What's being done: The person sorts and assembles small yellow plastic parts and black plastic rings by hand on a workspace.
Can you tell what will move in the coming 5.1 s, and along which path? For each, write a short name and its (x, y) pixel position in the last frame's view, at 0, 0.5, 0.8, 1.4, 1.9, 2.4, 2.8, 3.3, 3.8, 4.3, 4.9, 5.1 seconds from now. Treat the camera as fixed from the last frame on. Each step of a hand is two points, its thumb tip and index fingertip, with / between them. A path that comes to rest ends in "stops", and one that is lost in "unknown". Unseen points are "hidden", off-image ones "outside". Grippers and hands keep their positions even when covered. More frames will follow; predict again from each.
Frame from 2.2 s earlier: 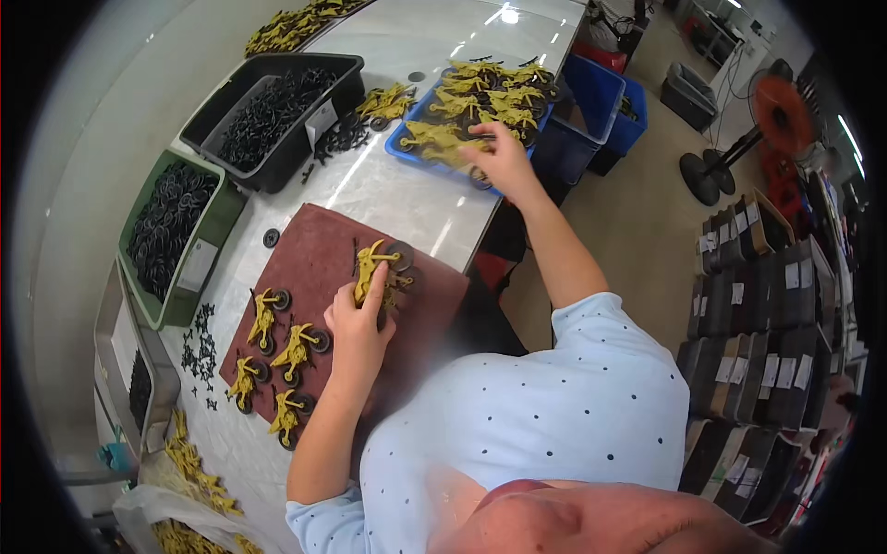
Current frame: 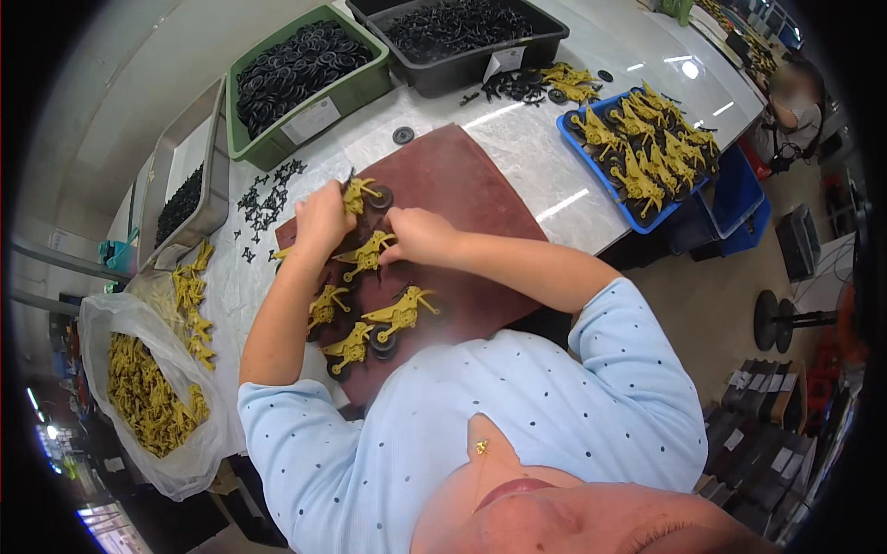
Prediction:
yellow toy motorcycle: (362, 195) (524, 118) (635, 102) hidden hidden hidden hidden hidden hidden hidden hidden hidden
yellow toy motorcycle: (367, 255) (525, 122) (641, 107) hidden hidden hidden hidden hidden hidden hidden hidden hidden
yellow toy motorcycle: (402, 314) (401, 315) (442, 248) (659, 94) (659, 108) (652, 107) hidden hidden hidden hidden hidden hidden
yellow toy motorcycle: (284, 256) (284, 256) (284, 256) (284, 256) (284, 256) (284, 256) (294, 252) (305, 246) (331, 296) (327, 324) (353, 228) (378, 232)
yellow toy motorcycle: (327, 305) (327, 305) (327, 305) (327, 305) (327, 305) (327, 305) (327, 305) (327, 305) (333, 312) (328, 331) (351, 267) (370, 272)
yellow toy motorcycle: (351, 348) (351, 348) (351, 348) (351, 348) (351, 348) (351, 348) (351, 348) (351, 348) (351, 348) (351, 348) (369, 338) (345, 338)
left hand: (352, 223)/(338, 194) (379, 341)/(381, 293) (416, 262)/(433, 210) (641, 94)/(651, 76) (636, 113)/(656, 105) (652, 139)/(652, 113) (507, 102)/(519, 85) (288, 270)/(284, 236) (330, 331)/(316, 289) (324, 340)/(307, 300) (371, 363)/(351, 326) (351, 356)/(330, 319)
right hand: (387, 249)/(396, 226) (529, 130)/(538, 130) (636, 118)/(658, 102) (674, 82)/(667, 84) (677, 98)/(684, 107) (665, 101)/(672, 106) (668, 90)/(681, 93) (309, 216)/(313, 195) (331, 299)/(331, 266) (319, 316)/(322, 295) (351, 201)/(360, 210) (375, 212)/(386, 214)

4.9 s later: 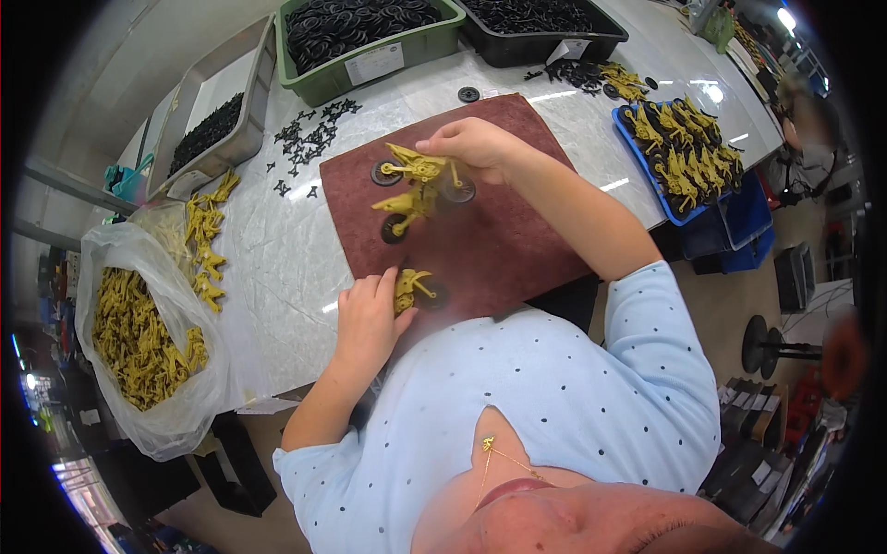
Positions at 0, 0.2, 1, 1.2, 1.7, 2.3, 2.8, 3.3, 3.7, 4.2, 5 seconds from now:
yellow toy motorcycle: (420, 168) (438, 178) (440, 208) (435, 220) (671, 113) (666, 129) (654, 129) (676, 138) hidden hidden hidden
yellow toy motorcycle: (409, 208) (423, 219) (433, 211) (426, 223) (661, 112) (660, 130) (650, 130) (672, 138) hidden hidden hidden
yellow toy motorcycle: (412, 288) (389, 285) (425, 216) (418, 226) (659, 112) (658, 130) (648, 131) (671, 138) hidden hidden hidden
left hand: (407, 316)/(393, 274) (390, 305)/(373, 263) (436, 236)/(411, 201) (426, 251)/(396, 209) (455, 219)/(419, 171) (427, 210)/(433, 189) (396, 238)/(402, 218) (363, 283)/(365, 263) (227, 320)/(218, 308) (217, 317)/(195, 303) (247, 284)/(209, 288)
right hand: (418, 141)/(422, 154) (435, 159)/(442, 165) (444, 227)/(417, 181) (437, 240)/(403, 199) (662, 127)/(664, 110) (664, 139)/(676, 122) (665, 141)/(670, 121) (606, 138)/(607, 118) (425, 237)/(406, 225) (447, 187)/(430, 178) (202, 216)/(204, 192)

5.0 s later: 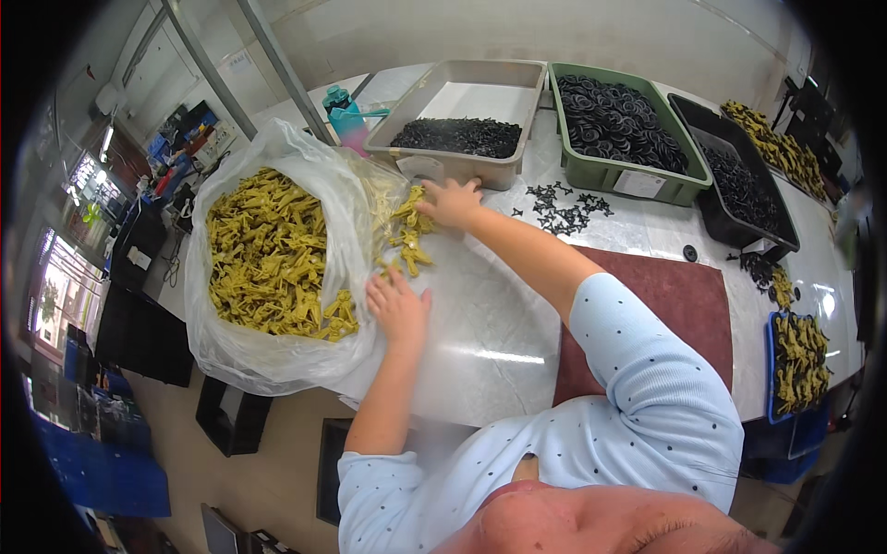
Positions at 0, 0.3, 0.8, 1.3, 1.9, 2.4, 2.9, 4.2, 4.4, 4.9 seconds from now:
bunch of yellow plastic frames: (412, 226) (417, 249) (428, 290) (430, 287) (440, 274) (440, 294) stops
yellow plastic frame: hidden hidden (411, 223) (422, 191) (459, 244) (478, 205) (468, 218) stops
left hand: (421, 293)/(382, 270) (456, 312)/(417, 278) (451, 349)/(419, 335) (449, 345)/(427, 331) (455, 345)/(429, 322) (404, 339)/(394, 323) (364, 315)/(341, 303) (334, 274)/(308, 243) (325, 275)/(306, 231) (340, 273)/(320, 231)
right hand: (417, 204)/(426, 184) (432, 259)/(431, 224) (447, 223)/(430, 206) (434, 198)/(430, 201) (466, 237)/(462, 241) (478, 195)/(477, 197) (481, 201)/(480, 200) (481, 312)/(465, 287) (516, 311)/(500, 292) (640, 301)/(632, 290)

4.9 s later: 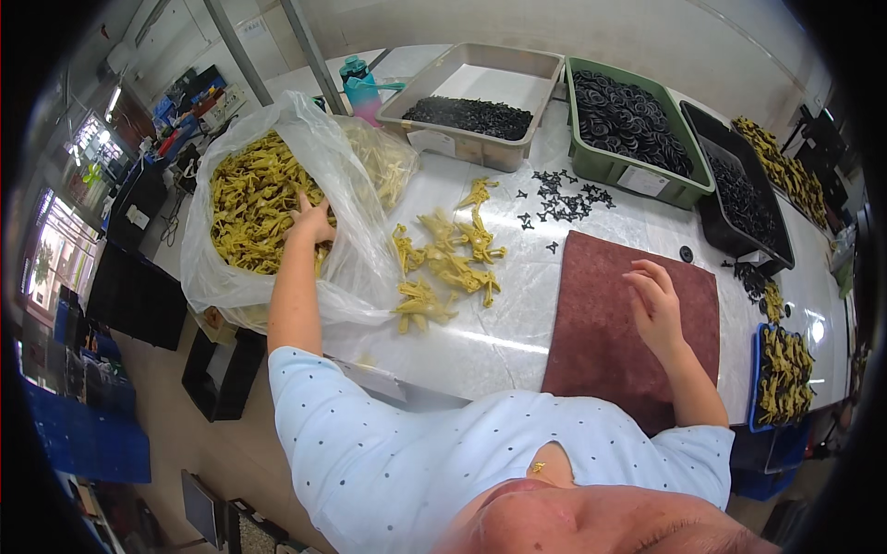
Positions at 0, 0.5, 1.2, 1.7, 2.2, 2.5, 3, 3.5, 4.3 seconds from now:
handful of yellow plastic frames: hidden hidden (289, 202) (313, 196) (421, 247) (423, 246) (423, 246) (423, 246) hidden
handful of yellow plastic frames: hidden hidden hidden hidden hidden hidden (299, 234) (307, 223) (469, 250)
left hand: (343, 238)/(328, 195) (343, 188)/(310, 184) (322, 198)/(301, 196) (351, 208)/(344, 195) (437, 293)/(447, 248) (309, 234)/(289, 219) (326, 247)/(290, 223) (312, 234)/(286, 219) (458, 272)/(470, 231)
right hand: (636, 291)/(629, 278) (661, 309)/(655, 299) (658, 318)/(654, 306) stops

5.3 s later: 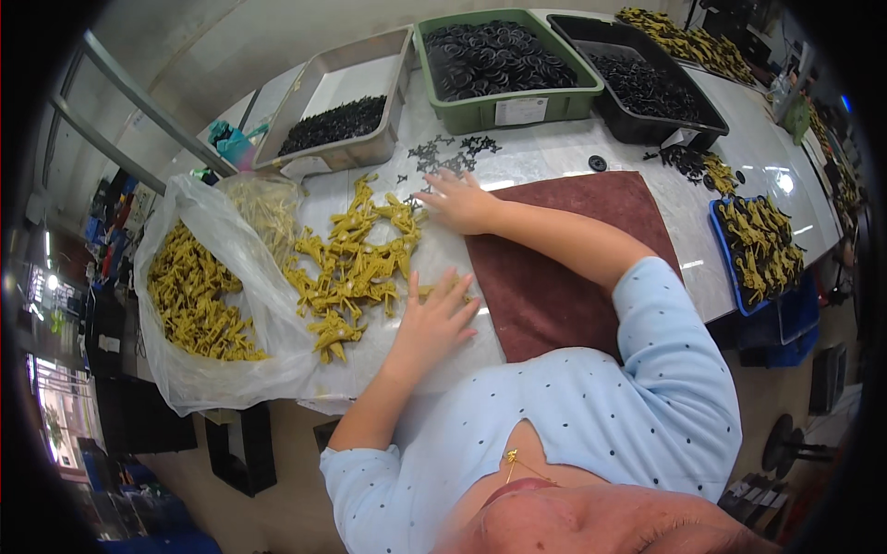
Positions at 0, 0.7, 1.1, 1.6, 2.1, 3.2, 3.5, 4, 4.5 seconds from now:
handful of black plastic wheels: hidden hidden hidden hidden hidden (499, 87) (493, 81) (495, 88) (521, 63)
left hand: (466, 332)/(475, 301) (416, 247)/(406, 211) (418, 240)/(405, 213) (360, 291)/(347, 263) (322, 316)/(313, 298) (494, 104)/(456, 114) (480, 95)/(445, 105) (491, 76)/(479, 82) (530, 67)/(502, 44)
right hand: (437, 217)/(420, 192) (415, 206)/(405, 197) (406, 200)/(389, 197) (424, 153)/(416, 140) (463, 154)/(461, 147) (511, 76)/(528, 85) (497, 67)/(509, 83) (480, 74)/(486, 89) (509, 46)/(505, 47)

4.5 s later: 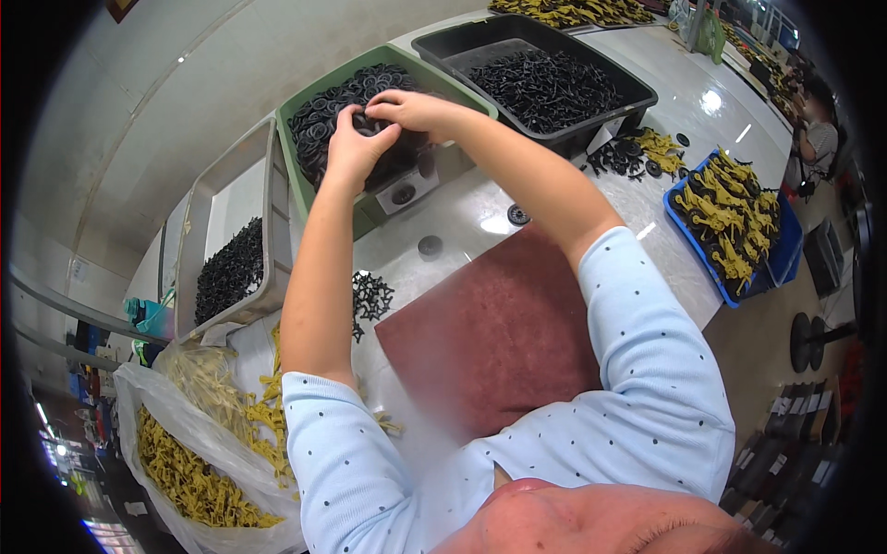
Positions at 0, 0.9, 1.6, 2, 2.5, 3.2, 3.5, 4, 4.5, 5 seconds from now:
handful of black plastic wheels: (381, 138) (457, 226) stops
black plastic wheel: hidden (399, 294) (388, 290) (410, 241) hidden hidden hidden hidden hidden hidden
black plastic wheel: hidden (418, 162) (421, 172) (415, 114) hidden hidden hidden hidden hidden hidden
handful of black plastic wheels: hidden hidden hidden hidden hidden (379, 152) (383, 152) (365, 121) (444, 173) (461, 205)
left hand: (399, 130)/(361, 110) (414, 248)/(416, 224) (389, 302)/(398, 289) (419, 257)/(418, 249) (363, 148)/(330, 157) (355, 136)/(377, 159) (366, 127)/(384, 152) (393, 125)/(352, 103) (432, 220)/(443, 202) (447, 322)/(449, 294)
right hand: (367, 112)/(366, 112) (517, 185)/(492, 169) (430, 190)/(421, 182) (413, 113)/(410, 108) (406, 100)/(425, 91) (366, 114)/(392, 122) (353, 124)/(380, 120) (362, 118)/(368, 92) (468, 188)/(455, 156) (504, 179)/(486, 146)

